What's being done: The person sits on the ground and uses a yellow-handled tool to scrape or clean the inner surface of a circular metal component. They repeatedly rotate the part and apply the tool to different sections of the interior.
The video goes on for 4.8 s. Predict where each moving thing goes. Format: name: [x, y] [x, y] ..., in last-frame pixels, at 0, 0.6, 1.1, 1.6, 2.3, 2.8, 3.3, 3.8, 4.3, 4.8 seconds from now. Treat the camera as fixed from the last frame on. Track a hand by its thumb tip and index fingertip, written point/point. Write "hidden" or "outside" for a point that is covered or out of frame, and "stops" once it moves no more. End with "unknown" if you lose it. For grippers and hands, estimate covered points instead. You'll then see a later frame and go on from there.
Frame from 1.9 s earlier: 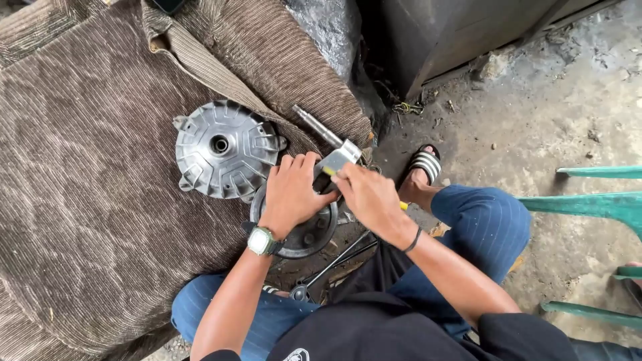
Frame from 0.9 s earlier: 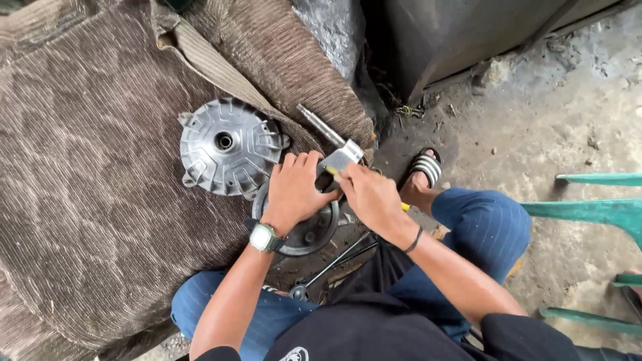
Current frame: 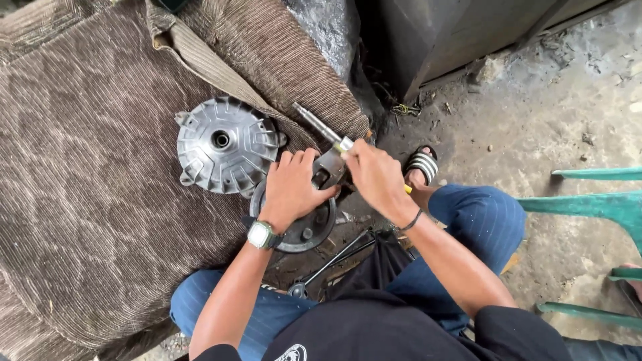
yellow-handled scraping tool: [373, 167] [363, 183] [366, 181] [362, 183] [365, 183] [364, 185] [364, 184] [368, 179] [368, 181] [372, 171]
right hand: [346, 158]/[352, 162] [333, 176]/[339, 178] [337, 173]/[342, 177] [335, 175]/[340, 180] [336, 174]/[341, 182] [337, 178]/[342, 181] [337, 178]/[341, 181] [340, 175]/[344, 179] [340, 174]/[342, 184] [342, 163]/[349, 170]

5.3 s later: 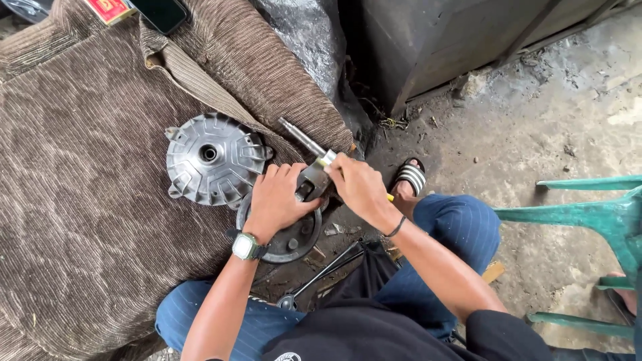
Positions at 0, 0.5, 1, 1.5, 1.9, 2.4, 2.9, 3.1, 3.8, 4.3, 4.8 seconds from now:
right hand: [331, 171]/[335, 173] [332, 167]/[338, 169] [325, 174]/[333, 176] [322, 179]/[329, 186] [331, 169]/[335, 174] [328, 172]/[332, 174] [322, 177]/[329, 183] [329, 168]/[335, 171] [331, 168]/[337, 171] [329, 170]/[334, 173] [323, 175]/[326, 184]

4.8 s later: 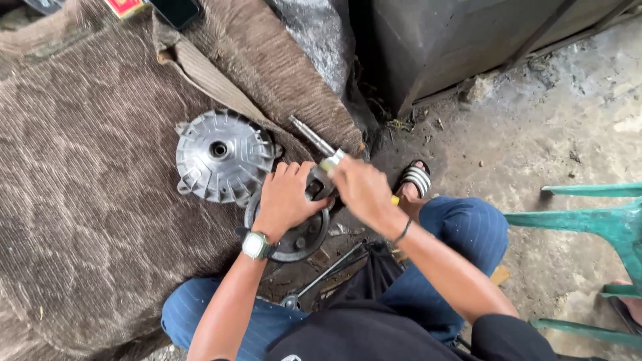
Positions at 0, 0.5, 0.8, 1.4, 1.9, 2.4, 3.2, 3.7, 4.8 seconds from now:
yellow-handled scraping tool: [360, 183] [355, 190] [356, 187] [360, 183] [352, 194] [355, 191] [362, 180] [357, 193] [354, 189]
right hand: [334, 175]/[336, 184] [326, 186]/[333, 193] [330, 181]/[334, 186] [331, 176]/[337, 182] [327, 190]/[332, 196] [327, 186]/[333, 189] [336, 169]/[342, 178] [329, 183]/[337, 190] [328, 184]/[335, 190]

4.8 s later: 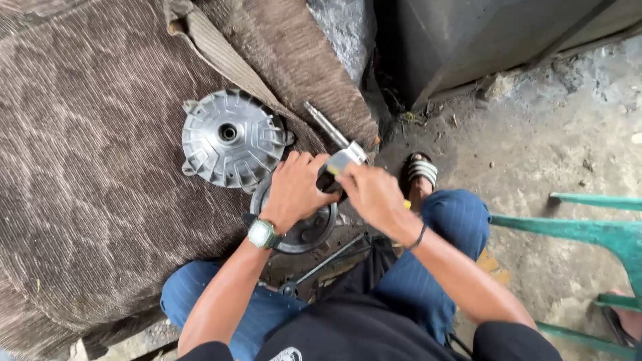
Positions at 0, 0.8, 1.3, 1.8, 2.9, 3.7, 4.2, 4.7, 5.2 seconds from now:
yellow-handled scraping tool: [368, 187] [374, 184] [369, 189] [376, 184] [372, 183] [364, 183] [374, 180] [380, 173] [376, 177]
left hand: [343, 194]/[325, 161] [344, 196]/[323, 160] [343, 198]/[323, 162] [343, 196]/[323, 160] [190, 7]/outside [298, 140]/[288, 116] [328, 201]/[315, 158] [328, 199]/[320, 160] [329, 201]/[319, 163]
right hand: [341, 179]/[347, 185] [346, 178]/[351, 185] [339, 180]/[345, 184] [346, 173]/[351, 179] [344, 168]/[351, 175] [339, 175]/[343, 181] [348, 169]/[353, 175] [356, 160]/[363, 165] [350, 166]/[354, 168]

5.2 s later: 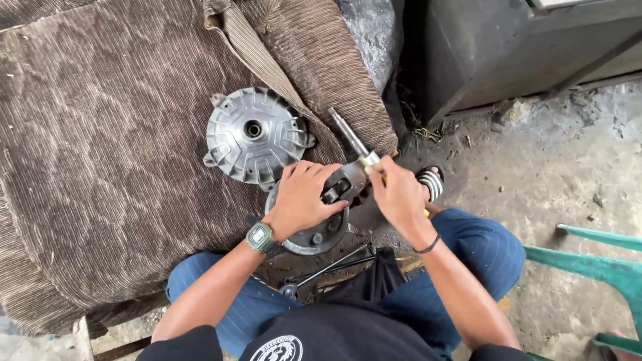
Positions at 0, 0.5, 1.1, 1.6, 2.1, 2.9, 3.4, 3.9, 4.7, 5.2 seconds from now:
yellow-handled scraping tool: [394, 187] [393, 189] [385, 194] [393, 189] [394, 186] [382, 200] [385, 197] [391, 188] [382, 199] [384, 195]
left hand: [345, 206]/[339, 167] [346, 205]/[340, 168] [344, 205]/[338, 167] [344, 204]/[338, 167] [343, 201]/[338, 167] [344, 196]/[338, 167] [342, 197]/[338, 167] [342, 197]/[337, 167] [342, 198]/[338, 167] [223, 20]/outside
right hand: [370, 173]/[373, 175] [366, 179]/[369, 183] [362, 183]/[362, 189] [366, 178]/[371, 184] [369, 172]/[377, 176] [354, 188]/[360, 193] [358, 187]/[363, 193] [366, 175]/[369, 180] [351, 189]/[358, 196] [356, 180]/[363, 187]

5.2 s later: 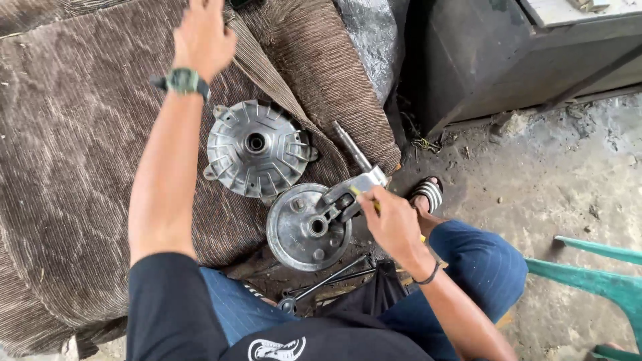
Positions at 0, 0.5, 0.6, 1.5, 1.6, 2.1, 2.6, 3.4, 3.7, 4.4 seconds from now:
yellow-handled scraping tool: [388, 214] [396, 204] [389, 214] [398, 209] [396, 212] [402, 206] [400, 212] [398, 214] [407, 206] [402, 207]
left hand: [227, 34]/outside [208, 13]/[218, 4] [218, 5]/outside [347, 226]/[338, 186] stops
right hand: [360, 198]/[367, 205] [371, 188]/[380, 199] [361, 202]/[369, 208] [365, 203]/[373, 209] [368, 200]/[374, 206] [378, 191]/[382, 196] [371, 201]/[375, 205] [370, 204]/[372, 211] [380, 191]/[386, 195] [374, 195]/[380, 199]

